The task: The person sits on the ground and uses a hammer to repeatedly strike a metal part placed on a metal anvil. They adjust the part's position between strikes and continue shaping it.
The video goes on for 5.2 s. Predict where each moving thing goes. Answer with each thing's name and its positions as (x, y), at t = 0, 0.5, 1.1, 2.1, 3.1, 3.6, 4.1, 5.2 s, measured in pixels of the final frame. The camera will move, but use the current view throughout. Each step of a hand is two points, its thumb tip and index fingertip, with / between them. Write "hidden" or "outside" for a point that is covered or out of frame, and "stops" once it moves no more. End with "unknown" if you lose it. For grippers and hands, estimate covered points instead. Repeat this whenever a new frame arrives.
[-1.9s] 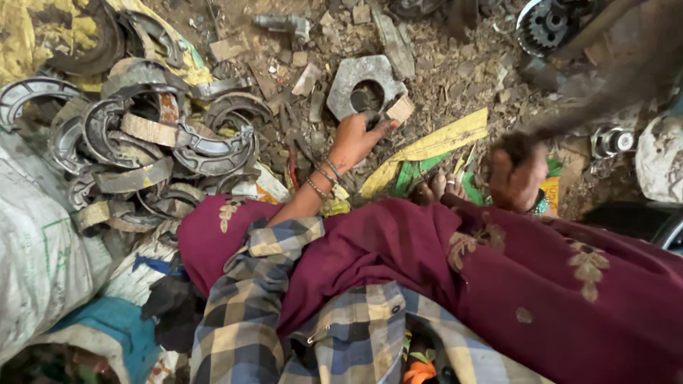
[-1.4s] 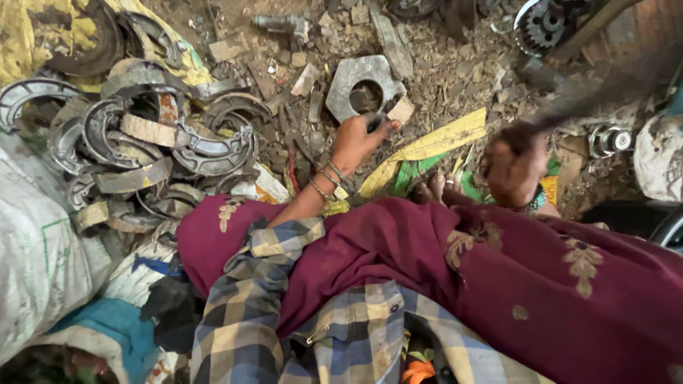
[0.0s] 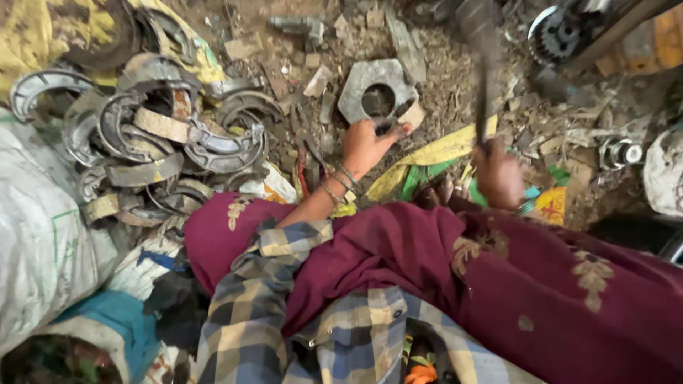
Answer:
curved metal chopping blade: (482, 69) (452, 86) (539, 82) (509, 77) (464, 115) (465, 112) (467, 116) (461, 118)
left hand: (409, 130)/(389, 128) (408, 130)/(391, 128) (408, 126)/(389, 125) (406, 125)/(386, 128) (402, 135)/(401, 122) (390, 146)/(391, 118) (394, 134)/(388, 119) (388, 128)/(383, 106)
right hand: (478, 146)/(492, 144) (462, 154)/(475, 151) (494, 147)/(502, 139) (483, 147)/(493, 141) (458, 166)/(465, 158) (459, 167)/(464, 161) (458, 168)/(459, 168) (452, 164)/(453, 163)

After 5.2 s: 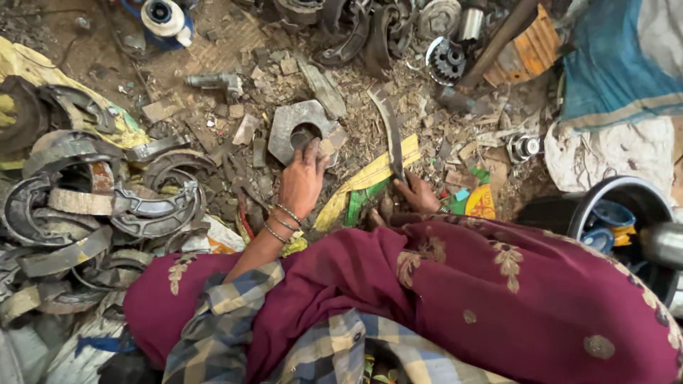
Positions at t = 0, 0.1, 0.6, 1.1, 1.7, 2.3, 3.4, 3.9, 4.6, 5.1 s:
curved metal chopping blade: (393, 137) (393, 134) (401, 122) (357, 136) (356, 116) (377, 111) (360, 129) (440, 104) (375, 116) (354, 128)
right hand: (394, 180)/(395, 178) (395, 180)/(397, 176) (409, 180)/(415, 171) (397, 185)/(403, 178) (396, 178)/(403, 171) (394, 167)/(402, 159) (396, 167)/(401, 162) (408, 161)/(410, 157) (400, 165)/(408, 160) (392, 170)/(395, 166)

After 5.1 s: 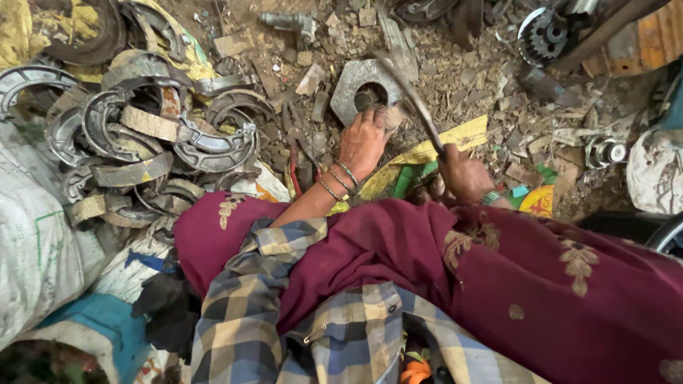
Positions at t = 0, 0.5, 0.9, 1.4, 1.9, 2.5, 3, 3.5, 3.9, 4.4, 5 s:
curved metal chopping blade: (414, 100) (433, 93) (635, 138) (623, 81) (529, 69) (614, 102) (560, 66) (506, 68) (436, 87) (416, 98) (418, 90)
right hand: (444, 151)/(449, 149) (451, 147)/(459, 142) (523, 136)/(529, 128) (516, 128)/(522, 123) (483, 133)/(490, 129) (508, 133)/(512, 125) (494, 136)/(500, 126) (479, 133)/(487, 128) (446, 149)/(454, 141) (440, 152)/(448, 149) (438, 149)/(449, 146)

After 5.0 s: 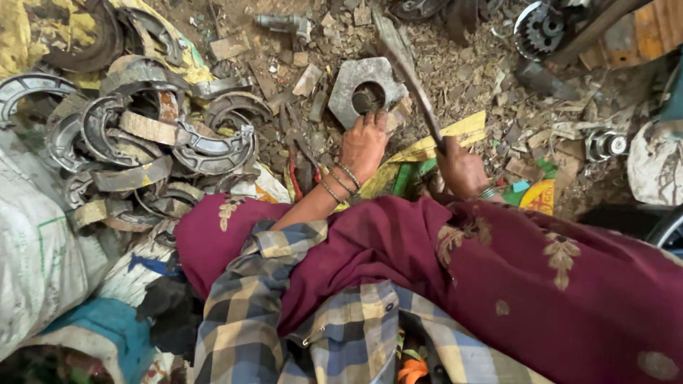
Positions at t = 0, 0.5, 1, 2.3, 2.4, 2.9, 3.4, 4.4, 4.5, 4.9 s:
curved metal chopping blade: (416, 87) (417, 83) (425, 90) (460, 73) (522, 66) (453, 89) (453, 101) (451, 111) stops
brake shoe with tan lining: (395, 117) (398, 114) (396, 114) (393, 113) (393, 113) (393, 112) (389, 109) (383, 100) (384, 102) (377, 115)
left hand: (380, 130)/(379, 112) (382, 130)/(382, 113) (383, 130)/(381, 114) (381, 132)/(377, 113) (378, 134)/(379, 114) (390, 130)/(380, 110) (389, 130)/(378, 95) (377, 126)/(366, 87) (380, 128)/(367, 88) (378, 142)/(365, 101)
right hand: (438, 146)/(448, 143) (442, 144)/(453, 140) (444, 145)/(451, 137) (454, 146)/(466, 138) (474, 139)/(484, 133) (450, 152)/(463, 146) (451, 154)/(463, 146) (628, 238)/(602, 190) (588, 276)/(555, 237) outside/(521, 378)

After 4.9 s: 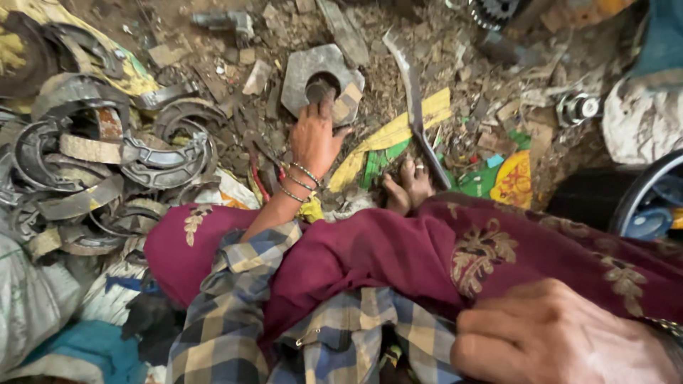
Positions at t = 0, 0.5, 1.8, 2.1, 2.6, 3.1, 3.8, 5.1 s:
left hand: (349, 131)/(330, 91) (349, 136)/(328, 92) (353, 133)/(337, 89) (356, 131)/(339, 89) (359, 133)/(342, 89) (360, 128)/(343, 81) (361, 128)/(343, 80) (358, 128)/(341, 91)
right hand: outside/(489, 361) outside/(456, 371) (480, 324)/(446, 294) (483, 312)/(442, 279) (481, 296)/(450, 270) (485, 316)/(461, 279) (491, 306)/(466, 266) (440, 159)/(444, 136)

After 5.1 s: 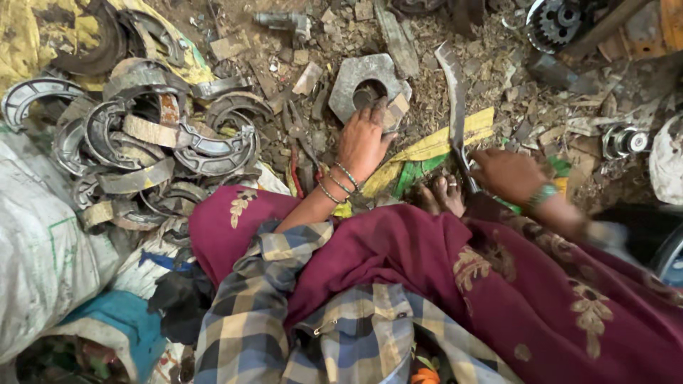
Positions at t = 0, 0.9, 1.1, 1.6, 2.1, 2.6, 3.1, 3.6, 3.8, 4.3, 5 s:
curved metal chopping blade: (457, 107) (458, 107) (456, 103) (484, 86) (570, 94) (588, 110) (534, 95) (529, 102) (448, 76) (461, 65) (582, 106)
right hand: (471, 175)/(477, 153) (449, 168)/(445, 172) (446, 164)/(453, 166) (457, 148)/(469, 136) (463, 140)/(471, 134) (465, 138)/(474, 133) (459, 142)/(468, 133) (460, 145)/(467, 142) (455, 145)/(465, 143) (462, 139)/(476, 133) (471, 140)/(474, 141)

